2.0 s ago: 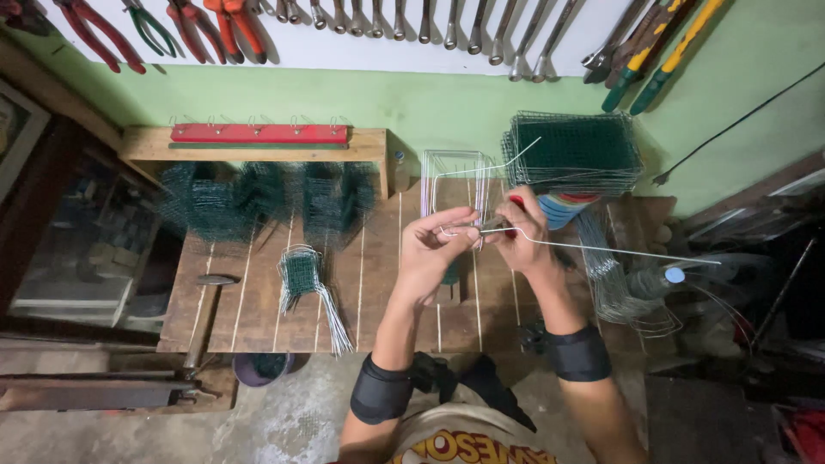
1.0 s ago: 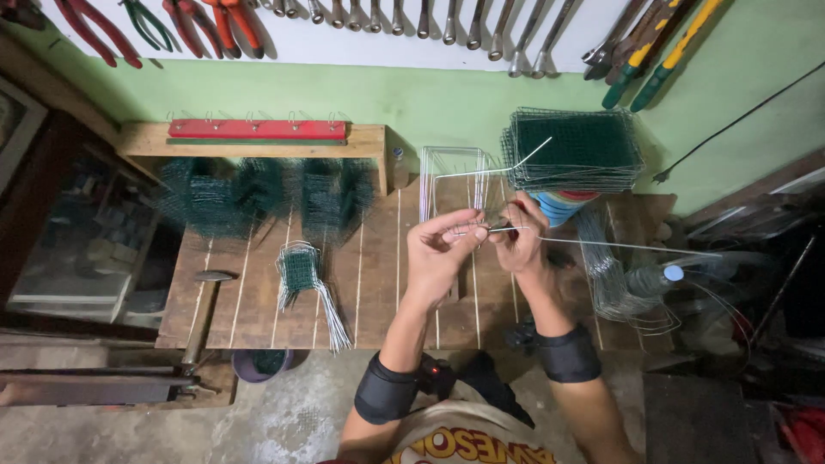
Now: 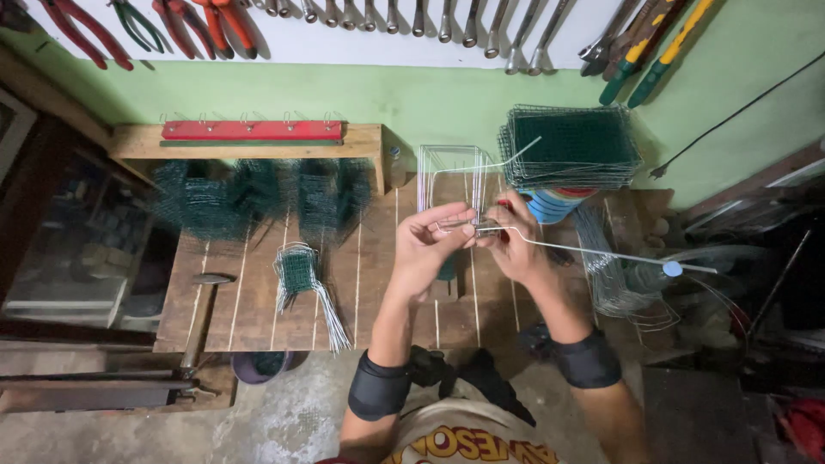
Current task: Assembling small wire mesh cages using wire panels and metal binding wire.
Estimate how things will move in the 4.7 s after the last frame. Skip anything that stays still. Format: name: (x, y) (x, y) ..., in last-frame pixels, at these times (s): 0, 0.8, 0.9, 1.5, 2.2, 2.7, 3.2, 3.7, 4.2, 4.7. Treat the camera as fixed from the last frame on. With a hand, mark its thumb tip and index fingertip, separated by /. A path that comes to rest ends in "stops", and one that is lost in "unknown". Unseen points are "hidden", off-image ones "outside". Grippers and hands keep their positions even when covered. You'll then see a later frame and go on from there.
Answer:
bent wire frame with small mesh panel: (472, 200) (468, 200) (469, 201) (465, 194) (466, 200) (470, 210) (470, 219) (471, 219) (463, 209) (466, 205)
red-handled pliers: (498, 222) (503, 220) (504, 220) (501, 229) (512, 239) (508, 243) (506, 247) (506, 245) (497, 241) (520, 238)
left hand: (467, 232)/(465, 207) (466, 231)/(466, 209) (470, 231)/(468, 211) (466, 227)/(459, 204) (480, 232)/(477, 210) (479, 238)/(474, 221) (478, 243)/(473, 230) (481, 244)/(477, 233) (473, 233)/(467, 219) (481, 240)/(470, 219)
right hand: (475, 239)/(486, 215) (477, 239)/(497, 219) (476, 234)/(497, 220) (468, 240)/(490, 217) (508, 252)/(499, 231) (498, 242)/(496, 235) (488, 244)/(495, 240) (492, 242)/(498, 250) (486, 236)/(484, 235) (500, 227)/(496, 229)

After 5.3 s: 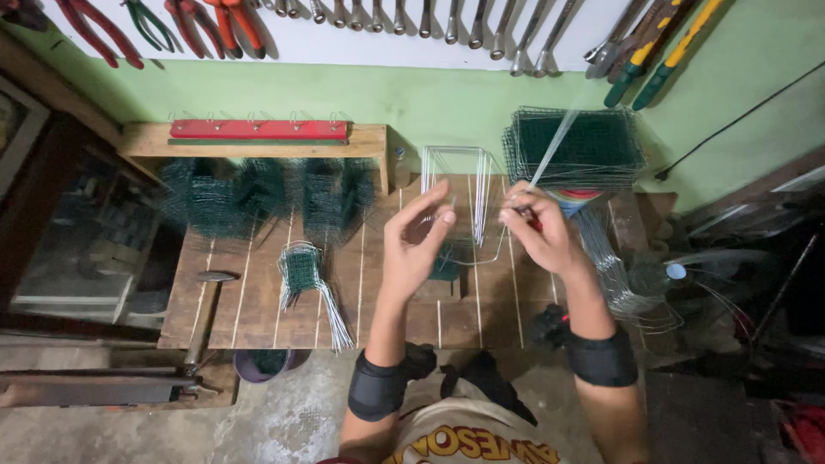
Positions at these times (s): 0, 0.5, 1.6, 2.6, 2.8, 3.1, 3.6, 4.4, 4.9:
bent wire frame with small mesh panel: (474, 227) (468, 208) (481, 200) (477, 201) (471, 198) (476, 208) stops
red-handled pliers: (526, 215) (531, 194) (537, 233) (537, 236) (515, 237) (503, 245) (500, 241) (512, 224) (510, 225)
left hand: (449, 217)/(445, 187) (445, 216)/(440, 195) (480, 234)/(472, 208) (481, 230)/(481, 204) (475, 229)/(473, 203) (486, 235)/(484, 209) (482, 231)/(485, 214) (479, 242)/(477, 206) (479, 243)/(479, 209)
right hand: (504, 213)/(508, 222) (514, 187)/(507, 183) (518, 221)/(511, 228) (522, 227)/(515, 225) (511, 239)/(499, 242) (502, 239)/(490, 238) (502, 233)/(491, 256) (489, 241)/(504, 218) (489, 245)/(503, 217)

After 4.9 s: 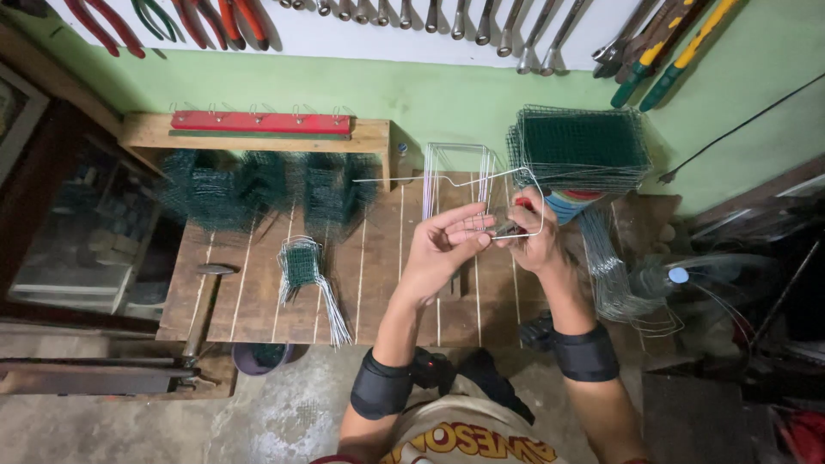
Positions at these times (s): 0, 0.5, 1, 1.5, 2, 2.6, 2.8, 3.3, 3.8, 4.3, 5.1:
bent wire frame with small mesh panel: (483, 206) (480, 205) (482, 204) (491, 215) (489, 211) (487, 215) (490, 217) (489, 219) (484, 235) (490, 206) (493, 217)
red-handled pliers: (514, 223) (509, 241) (512, 240) (521, 240) (520, 230) (512, 244) (512, 245) (514, 248) (509, 252) (521, 239) (525, 232)
left hand: (483, 241)/(483, 207) (482, 231)/(480, 210) (485, 236)/(481, 208) (493, 245)/(491, 220) (491, 244)/(486, 217) (487, 243)/(483, 225) (491, 244)/(488, 228) (490, 246)/(488, 228) (477, 251)/(491, 243) (485, 242)/(481, 203) (489, 251)/(493, 212)
right hand: (493, 243)/(507, 215) (493, 232)/(493, 231) (497, 235)/(497, 227) (513, 251)/(515, 226) (503, 244)/(509, 224) (501, 245)/(513, 232) (504, 249)/(513, 235) (505, 245)/(500, 235) (501, 243)/(494, 245) (503, 253)/(511, 222) (502, 261)/(516, 226)

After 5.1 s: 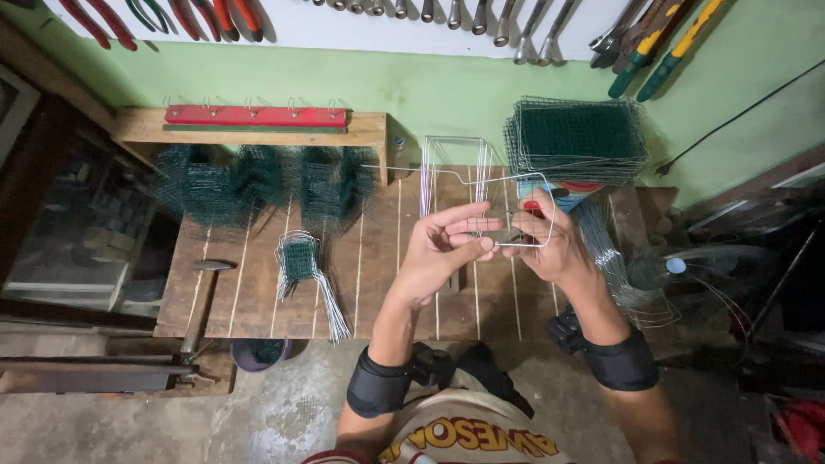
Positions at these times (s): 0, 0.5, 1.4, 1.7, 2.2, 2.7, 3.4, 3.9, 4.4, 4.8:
bent wire frame with small mesh panel: (490, 210) (490, 207) (484, 200) (482, 193) (486, 197) (487, 192) (483, 195) stops
red-handled pliers: (522, 226) (523, 228) (516, 234) (516, 237) (548, 225) (543, 232) (533, 237) (533, 235) (529, 235) (525, 235)
left hand: (487, 244)/(490, 205) (486, 242)/(483, 201) (492, 233)/(487, 214) (490, 227)/(485, 198) (490, 246)/(489, 202) (472, 236)/(475, 201) (466, 226)/(463, 208) (471, 236)/(465, 201) (461, 223)/(459, 204) (468, 231)/(460, 216)
right hand: (499, 255)/(513, 220) (492, 247)/(519, 227) (498, 231)/(506, 226) (489, 238)/(508, 219) (532, 213)/(528, 220) (529, 213)/(524, 226) (521, 220)/(515, 221) (520, 217)/(512, 223) stops

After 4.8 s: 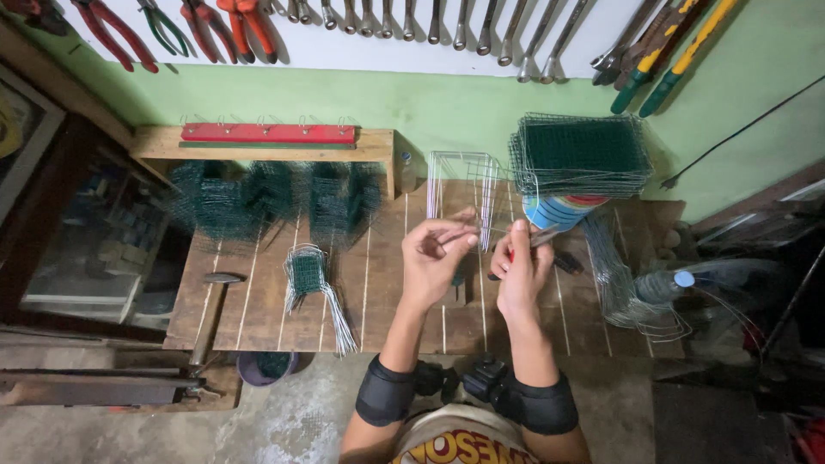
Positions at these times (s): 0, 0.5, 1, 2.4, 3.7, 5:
bent wire frame with small mesh panel: (482, 201) (481, 203) (481, 204) (483, 207) (484, 205) (493, 218)
red-handled pliers: (527, 245) (525, 249) (525, 250) (514, 256) (522, 258) (533, 256)
left hand: (472, 241)/(463, 226) (463, 235)/(432, 243) (466, 234)/(436, 226) (476, 241)/(459, 215) (476, 237)/(473, 210) (491, 247)/(496, 240)
right hand: (521, 222)/(515, 241) (510, 230)/(502, 234) (511, 232)/(501, 239) (501, 237)/(492, 252) (501, 250)/(496, 238) (506, 246)/(508, 246)

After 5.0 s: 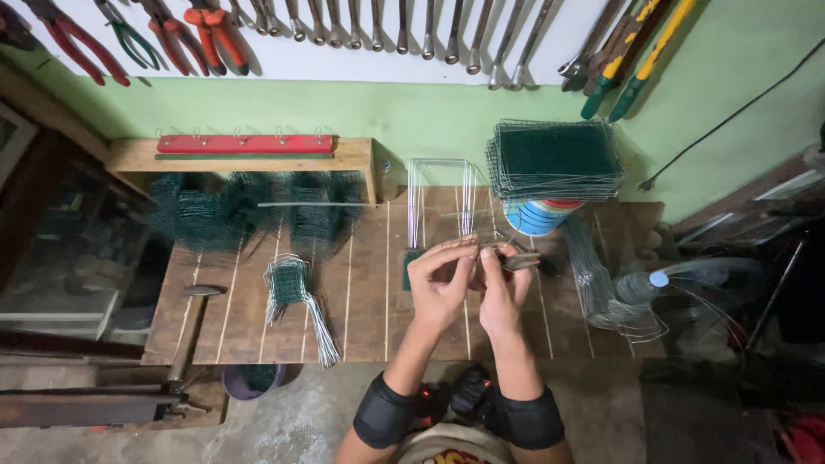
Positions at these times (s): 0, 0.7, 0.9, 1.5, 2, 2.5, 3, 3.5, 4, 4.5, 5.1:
bent wire frame with small mesh panel: (472, 226) (501, 242) (534, 238) (572, 201) (586, 163) (594, 162) (592, 166) (587, 171) stops
red-handled pliers: (513, 262) (572, 243) (603, 229) (619, 210) (624, 208) (628, 213) (626, 216) (624, 217) (625, 215) (623, 224) (621, 224)
left hand: (470, 254)/(474, 246) (476, 241)/(501, 228) (505, 231)/(532, 217) (559, 191)/(562, 154) (573, 205)/(576, 178) (571, 201)/(569, 181) (574, 200)/(575, 177) (563, 200)/(560, 184) (578, 213)/(571, 178) (564, 211)/(546, 184) (590, 212)/(577, 179)
right hand: (487, 253)/(489, 252) (557, 224)/(541, 223) (584, 199)/(562, 197) (600, 193)/(582, 199) (629, 180)/(609, 188) (624, 190)/(609, 191) (624, 192)/(604, 192) (619, 191)/(602, 196) (622, 193)/(599, 198) (612, 200)/(596, 203) (613, 199)/(597, 201)

